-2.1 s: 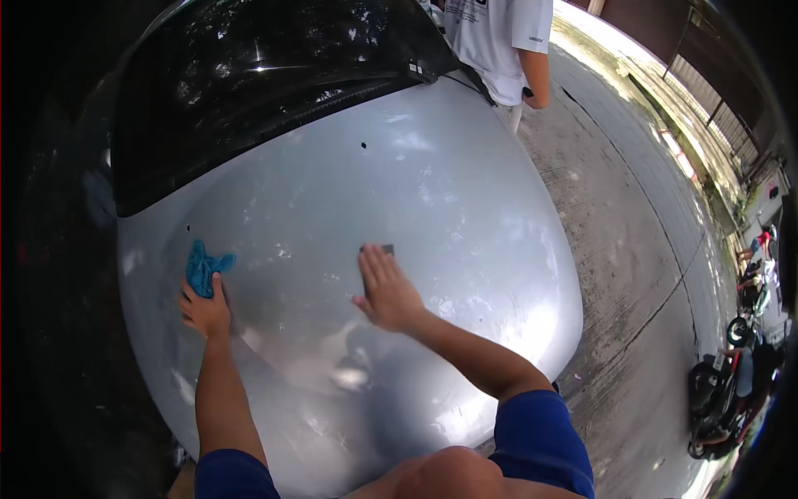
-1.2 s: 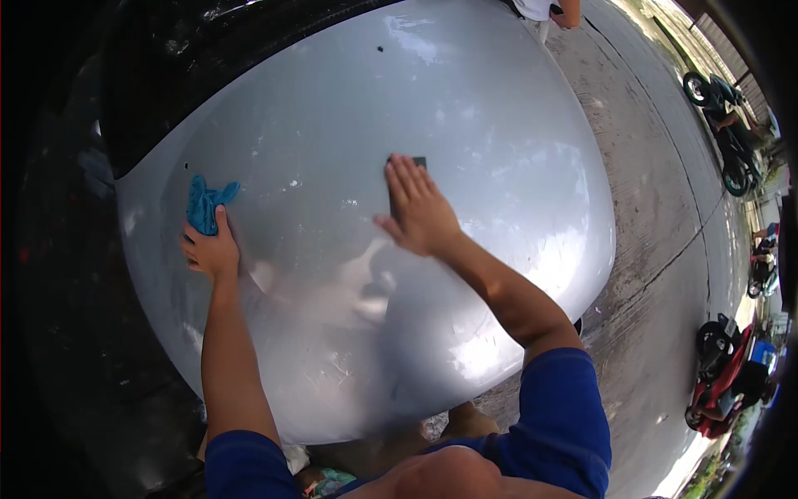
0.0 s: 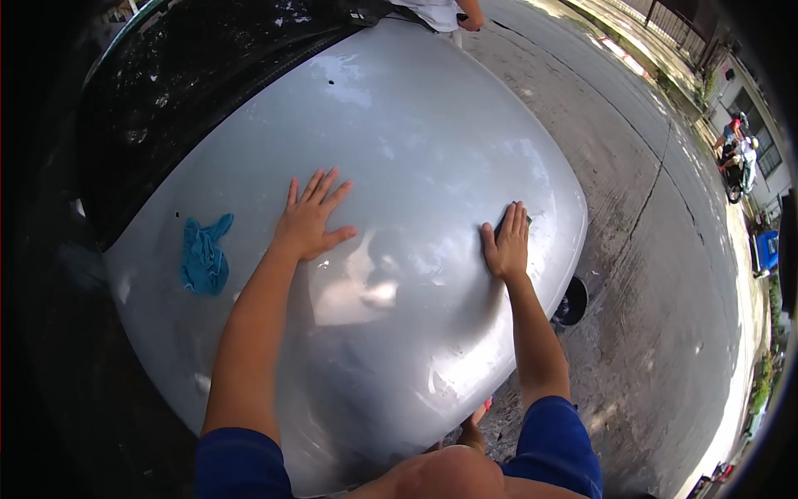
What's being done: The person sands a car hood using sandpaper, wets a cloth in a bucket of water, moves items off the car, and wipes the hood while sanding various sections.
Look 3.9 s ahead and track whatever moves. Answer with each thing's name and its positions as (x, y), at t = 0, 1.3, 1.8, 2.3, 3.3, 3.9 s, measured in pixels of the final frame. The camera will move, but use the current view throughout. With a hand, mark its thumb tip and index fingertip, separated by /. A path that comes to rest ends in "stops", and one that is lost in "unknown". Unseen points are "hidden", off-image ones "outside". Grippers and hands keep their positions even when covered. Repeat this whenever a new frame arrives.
dark sandpaper with yellow backing: (512, 223) (500, 377) (563, 268) (528, 159) (402, 66) (355, 78)
left hand: (354, 233)/(346, 183) (427, 246)/(433, 195) (466, 211)/(463, 168) (459, 170)/(443, 129) unknown
right hand: (481, 225)/(515, 205) (465, 387)/(499, 366) (540, 279)/(561, 258) (523, 161)/(535, 138) (383, 82)/(391, 58) (354, 100)/(342, 73)

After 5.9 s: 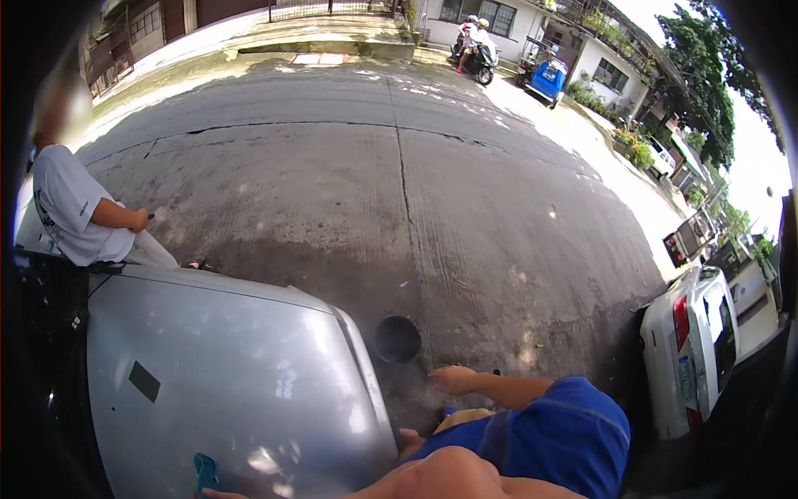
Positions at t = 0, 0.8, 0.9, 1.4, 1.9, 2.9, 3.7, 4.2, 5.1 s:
blue cloth: (206, 474) (533, 363) (534, 368) (471, 345) (393, 334) (440, 389) (451, 393) (455, 334) (552, 349)
left hand: (213, 479)/(201, 485) (536, 339)/(527, 339) (541, 336)/(534, 340) (489, 333)/(485, 327) (391, 340)/(386, 337) (441, 389)/(442, 394) (445, 403)/(442, 396) (460, 343)/(456, 311) (550, 368)/(540, 350)
right hand: (427, 391)/(419, 378) (543, 360)/(542, 351) (546, 358)/(543, 349) (473, 358)/(469, 345) (404, 341)/(405, 336) (445, 389)/(447, 391) (450, 379)/(451, 378) (462, 339)/(451, 322) (566, 360)/(569, 345)

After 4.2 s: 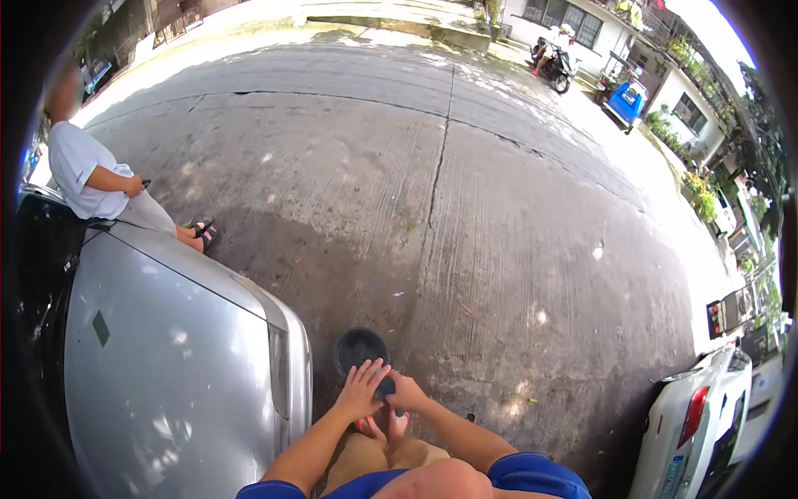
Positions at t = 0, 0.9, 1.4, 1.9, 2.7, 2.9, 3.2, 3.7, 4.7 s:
blue cloth: (384, 388) (471, 480) outside outside (312, 419) (254, 419) (183, 416) (151, 384) (87, 353)
dark sandpaper with yellow backing: (101, 328) (101, 328) (101, 328) (101, 328) (101, 328) (101, 328) (101, 328) (101, 328) (108, 311)
left hand: (382, 402)/(385, 366) outside/(434, 474) outside outside (319, 450)/(309, 445) (271, 447)/(269, 427) (169, 439)/(188, 395) (156, 389)/(164, 393) (94, 358)/(83, 361)
right hand: (387, 397)/(386, 372) (487, 484)/(495, 474) outside outside/(612, 498) (320, 395)/(313, 385) (245, 399)/(241, 395) (152, 403)/(154, 409) (143, 361)/(141, 366) (110, 334)/(103, 314)

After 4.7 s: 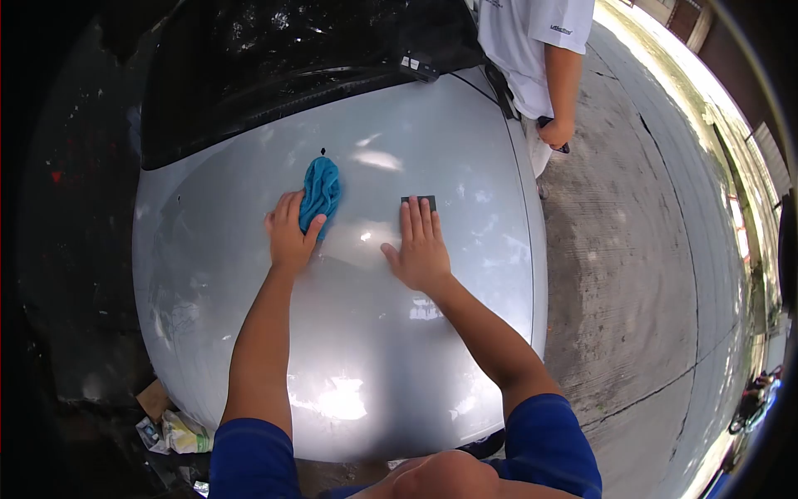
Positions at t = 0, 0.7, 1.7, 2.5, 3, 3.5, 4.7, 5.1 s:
blue cloth: (320, 195) (316, 191) (316, 192) (308, 188) (372, 109) (228, 166) (223, 181) (223, 181)
dark sandpaper with yellow backing: (419, 212) (372, 120) (375, 103) (375, 100) (414, 189) (343, 113) (392, 244) (393, 292)
left hand: (325, 219)/(301, 190) (323, 217)/(302, 186) (322, 220)/(301, 187) (307, 209)/(290, 184) (361, 126)/(363, 107) (236, 177)/(223, 167) (401, 294)/(389, 255) (392, 315)/(377, 293)
right hand: (388, 240)/(407, 202) (341, 134)/(364, 103) (340, 120)/(368, 89) (338, 118)/(357, 95) (380, 211)/(405, 176) (318, 126)/(343, 97) (363, 414)/(373, 391) (421, 474)/(434, 460)

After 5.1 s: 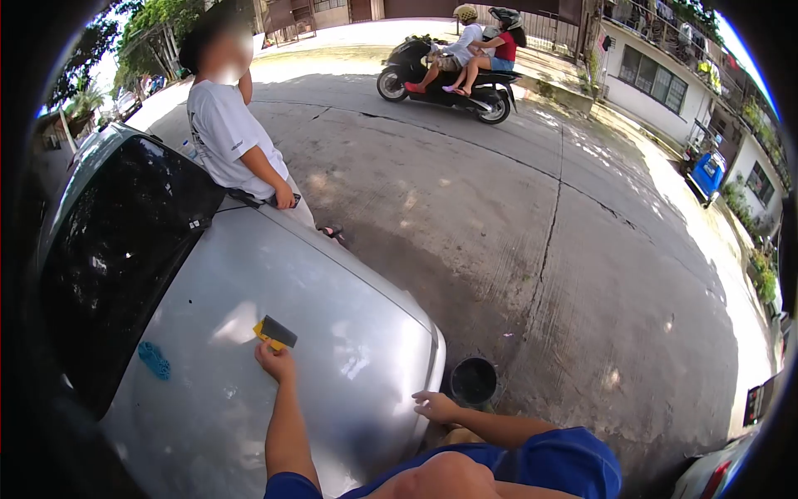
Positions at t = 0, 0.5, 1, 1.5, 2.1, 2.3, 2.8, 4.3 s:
dark sandpaper with yellow backing: (276, 333) (285, 333) (343, 360) (302, 408) (295, 415) (314, 413) (389, 414) (587, 473)
left hand: (285, 343)/(267, 339) (278, 331)/(266, 335) (331, 364)/(324, 361) (279, 409)/(274, 401) (274, 405)/(276, 403) (297, 400)/(299, 399) (375, 389)/(372, 390) (584, 464)/(579, 461)
right hand: (413, 409)/(411, 396) (425, 361)/(420, 354) (353, 348)/(352, 353) (302, 394)/(310, 399) (300, 410)/(309, 405) (319, 405)/(331, 408) (409, 409)/(409, 412) (586, 477)/(586, 465)

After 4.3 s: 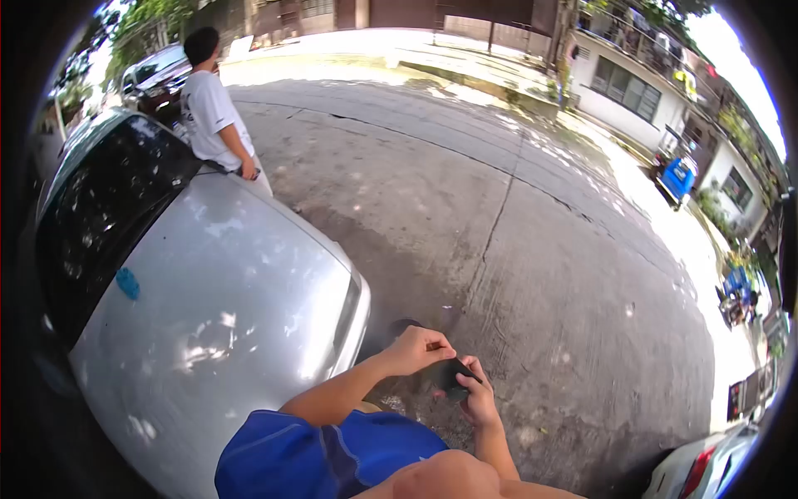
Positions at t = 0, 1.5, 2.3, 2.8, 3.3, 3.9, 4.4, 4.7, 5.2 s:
dark sandpaper with yellow backing: (459, 372) (294, 240) (296, 243) (297, 242) (299, 240) (299, 242) (268, 275) (173, 221) (161, 222)
left hand: (450, 355)/(447, 355) (182, 300)/(162, 299) (198, 288)/(179, 287) (200, 279)/(183, 273) unknown
right hand: (459, 376)/(457, 362) (290, 253)/(291, 237) (292, 254)/(293, 237) (293, 253)/(294, 237) (293, 253)/(294, 236) (293, 253)/(294, 237) (266, 294)/(263, 274) (173, 236)/(170, 225) (162, 241)/(159, 227)

